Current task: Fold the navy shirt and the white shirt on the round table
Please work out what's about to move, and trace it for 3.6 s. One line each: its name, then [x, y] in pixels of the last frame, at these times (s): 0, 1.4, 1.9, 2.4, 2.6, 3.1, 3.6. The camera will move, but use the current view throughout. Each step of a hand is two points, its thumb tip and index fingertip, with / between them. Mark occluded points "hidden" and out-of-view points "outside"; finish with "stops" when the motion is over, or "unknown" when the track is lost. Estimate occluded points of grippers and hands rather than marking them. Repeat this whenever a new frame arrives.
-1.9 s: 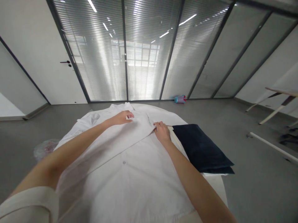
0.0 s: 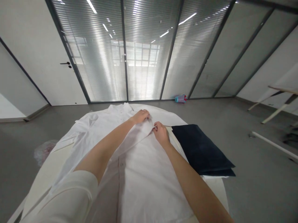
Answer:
left hand: [144, 118]/[149, 120] [90, 171]/[99, 155] [63, 151]/[67, 145] unknown
right hand: [156, 128]/[153, 126] [138, 123]/[141, 117] [139, 122]/[141, 118] [140, 122]/[142, 118] [140, 122]/[140, 117] [150, 118]/[142, 122] [153, 146]/[155, 134]

